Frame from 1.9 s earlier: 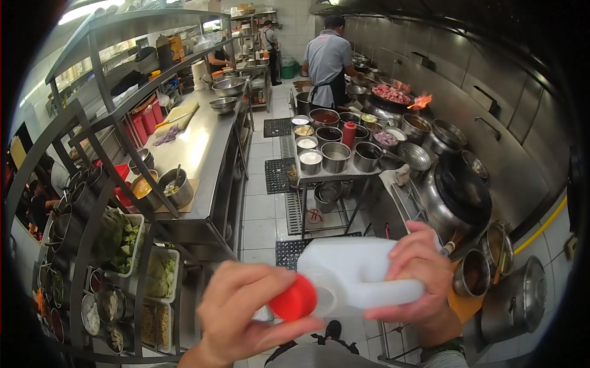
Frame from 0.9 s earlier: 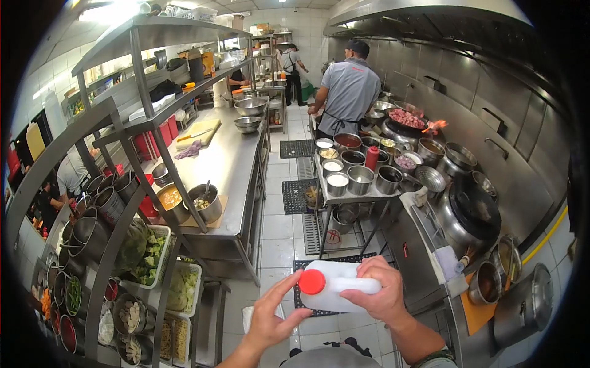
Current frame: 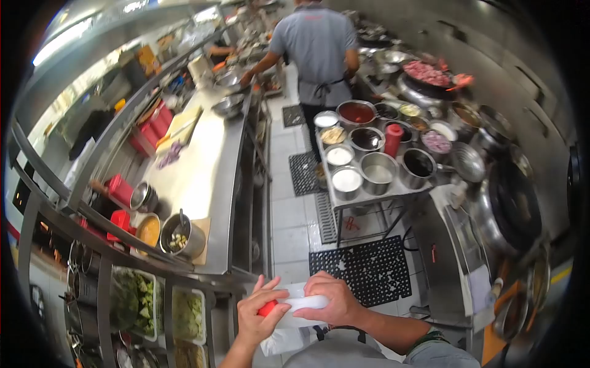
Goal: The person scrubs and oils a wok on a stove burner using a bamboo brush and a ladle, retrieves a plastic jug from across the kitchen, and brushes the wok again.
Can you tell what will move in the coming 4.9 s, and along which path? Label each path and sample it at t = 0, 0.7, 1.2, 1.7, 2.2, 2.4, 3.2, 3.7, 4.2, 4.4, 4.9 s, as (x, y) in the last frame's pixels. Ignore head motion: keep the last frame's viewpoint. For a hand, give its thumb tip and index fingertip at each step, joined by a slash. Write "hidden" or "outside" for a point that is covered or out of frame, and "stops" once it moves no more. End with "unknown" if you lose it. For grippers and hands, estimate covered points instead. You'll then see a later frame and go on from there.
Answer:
white plastic jug: (297, 305) (299, 258) (260, 264) hidden hidden hidden hidden hidden hidden hidden hidden
red jug cap: (267, 307) (284, 264) hidden hidden hidden hidden hidden hidden hidden hidden hidden
steel ladle with wooden handle: (540, 286) (540, 286) (540, 286) (540, 286) (540, 286) (540, 286) (540, 286) (540, 286) (540, 286) (540, 286) (546, 272)
left hand: (291, 307)/(284, 291) (233, 257)/(218, 238) (232, 259)/(217, 243) (232, 261)/(218, 245) (231, 255)/(218, 241) (231, 256)/(218, 242) (356, 185)/(356, 164) unknown
right hand: (298, 314)/(310, 302) (299, 269)/(300, 264) (257, 273)/(257, 269) (260, 277)/(262, 269) (367, 299)/(371, 296) (375, 299)/(374, 301) (382, 325)/(382, 328) (383, 350)/(379, 352) (426, 322)/(425, 322) (525, 280)/(526, 278) (539, 303)/(539, 306)

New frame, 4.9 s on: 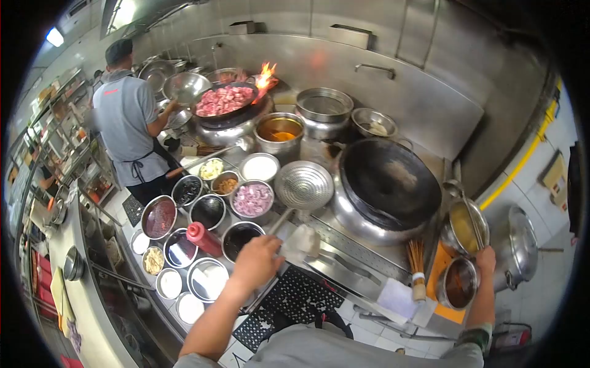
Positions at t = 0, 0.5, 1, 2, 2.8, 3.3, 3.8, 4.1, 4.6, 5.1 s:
steel ladle with wooden handle: (470, 216) (361, 109) (339, 106) (342, 162) (350, 107) (338, 111) (353, 116) (366, 130) (343, 109) (356, 103)
perforated steel skimmer: (303, 186) (302, 190) (303, 187) (317, 178) (303, 173) (306, 178) (309, 182) stops
left hand: (282, 259)/(279, 243) (283, 234)/(280, 221) (301, 221)/(298, 220) (299, 212)/(299, 215) (290, 215)/(290, 207) (279, 234)/(274, 220) (301, 232)/(290, 224) (293, 241)/(279, 239) (292, 255)/(285, 255) (314, 236)/(294, 227)
right hand: (482, 250)/(484, 251) (368, 132)/(369, 124) (344, 100)/(347, 101) (363, 173)/(364, 173) (360, 125)/(361, 116) (339, 107)/(341, 108) (364, 110)/(363, 112) (377, 129)/(379, 131) (347, 123)/(348, 120) (368, 98)/(370, 100)

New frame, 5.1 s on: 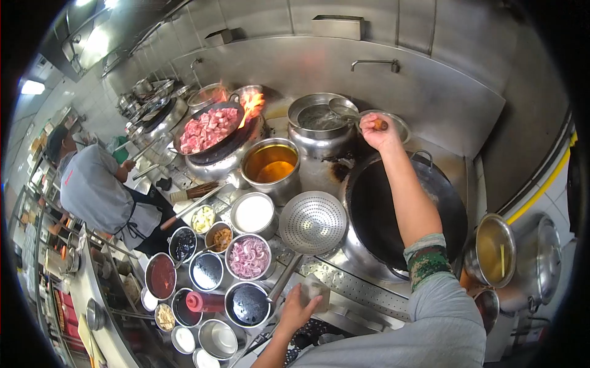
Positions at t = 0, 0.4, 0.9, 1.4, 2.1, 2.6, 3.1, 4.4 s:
steel ladle with wooden handle: (358, 116) (433, 136) (495, 196) (497, 248) (499, 256) stops
bamboo wok brush: (437, 302) (437, 302) (437, 302) (437, 302) (437, 302) (437, 302) (437, 302) (375, 292)
left hand: (319, 299)/(297, 285) (330, 297)/(309, 282) (327, 297)/(312, 282) (326, 310)/(299, 284) (370, 327)/(370, 309) (418, 291)/(409, 289) (419, 285)/(410, 283) (299, 357)/(293, 343)
right hand: (373, 113)/(376, 115) (438, 136)/(440, 139) (500, 210)/(499, 212) (493, 300)/(500, 280) (457, 347)/(465, 333) outside outside (402, 322)/(397, 302)

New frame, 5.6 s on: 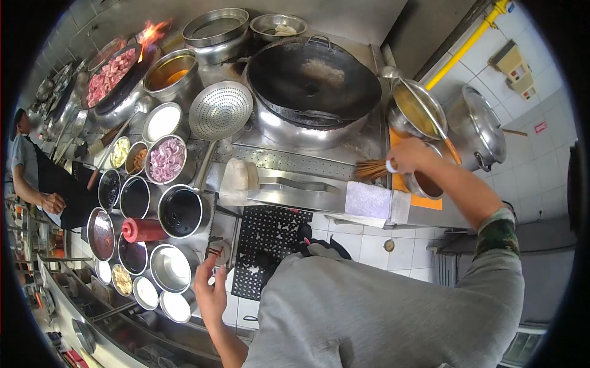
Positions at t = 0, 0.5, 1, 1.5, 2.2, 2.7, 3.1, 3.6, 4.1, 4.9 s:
steel ladle with wooden handle: (424, 109) (424, 109) (424, 109) (424, 109) (424, 109) (424, 109) (424, 109) (424, 109) (424, 106) (240, 21)
bamboo wok brush: (380, 167) (389, 174) (382, 159) (341, 160) (387, 176) (392, 176) (384, 177) (371, 160) (369, 165) (369, 165)
left hand: (222, 269)/(213, 258) (213, 269)/(207, 259) (216, 263)/(213, 252) (233, 235)/(229, 224) (219, 254)/(216, 244) (224, 255)/(221, 246) (220, 256)/(217, 246) (256, 232)/(253, 224) (269, 219)/(265, 209) (215, 227)/(207, 217)
right hand: (400, 167)/(395, 163) (409, 177)/(406, 171) (398, 166)/(396, 161) (368, 168)/(361, 166) (407, 185)/(398, 178) (412, 180)/(411, 177) (401, 190)/(399, 184) (374, 188)/(375, 173) (448, 148)/(451, 141) (247, 34)/(247, 34)

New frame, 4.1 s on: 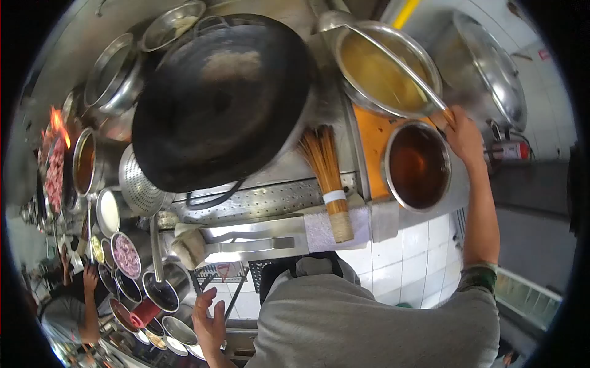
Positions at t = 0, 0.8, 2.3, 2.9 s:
steel ladle with wooden handle: (396, 64) (112, 64) (187, 314) (180, 311)
left hand: (220, 304)/(212, 294) (181, 325)/(172, 317) outside outside
right hand: (447, 124)/(451, 112) (114, 87)/(116, 84) (225, 366)/(221, 365) (234, 365)/(215, 365)

